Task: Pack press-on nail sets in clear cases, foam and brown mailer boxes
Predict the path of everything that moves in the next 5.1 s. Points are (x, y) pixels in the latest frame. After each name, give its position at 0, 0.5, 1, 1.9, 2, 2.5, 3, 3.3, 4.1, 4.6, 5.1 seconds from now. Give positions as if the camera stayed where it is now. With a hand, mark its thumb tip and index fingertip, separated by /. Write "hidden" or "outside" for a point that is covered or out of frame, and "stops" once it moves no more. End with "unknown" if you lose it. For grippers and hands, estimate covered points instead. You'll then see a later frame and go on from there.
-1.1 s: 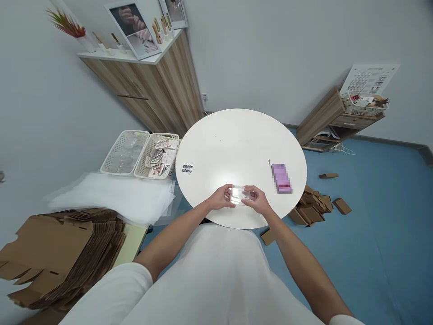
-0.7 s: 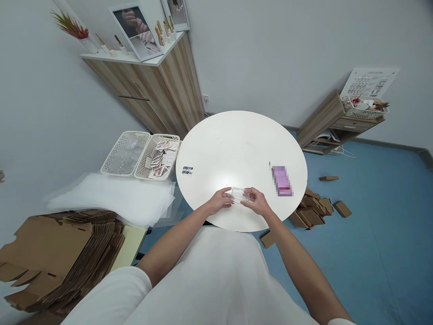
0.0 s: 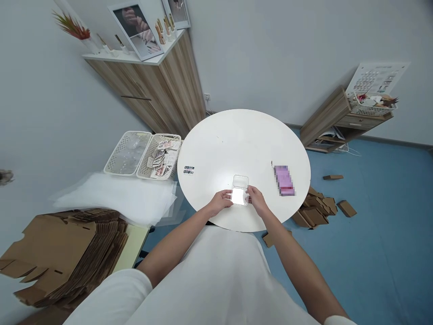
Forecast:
card of dark press-on nails: (189, 170) (189, 170) (189, 170) (188, 169) (189, 169) (191, 170) (224, 185) (238, 191) (237, 192) (236, 193) (240, 195)
left hand: (233, 205)/(234, 193) (230, 201)/(230, 191) (231, 201)/(231, 191) (186, 177)/(189, 166) (186, 176)/(189, 167) (189, 179)/(191, 167) (219, 192)/(222, 178) (232, 198)/(236, 185) (232, 200)/(233, 186) (231, 195)/(231, 188) (234, 195)/(234, 189)
right hand: (248, 190)/(246, 188) (243, 198)/(242, 194) (242, 199)/(244, 190) (193, 176)/(195, 166) (194, 176)/(195, 167) (197, 178)/(198, 167) (227, 193)/(231, 180) (241, 200)/(244, 187) (240, 201)/(243, 189) (243, 200)/(245, 191) (250, 188)/(247, 187)

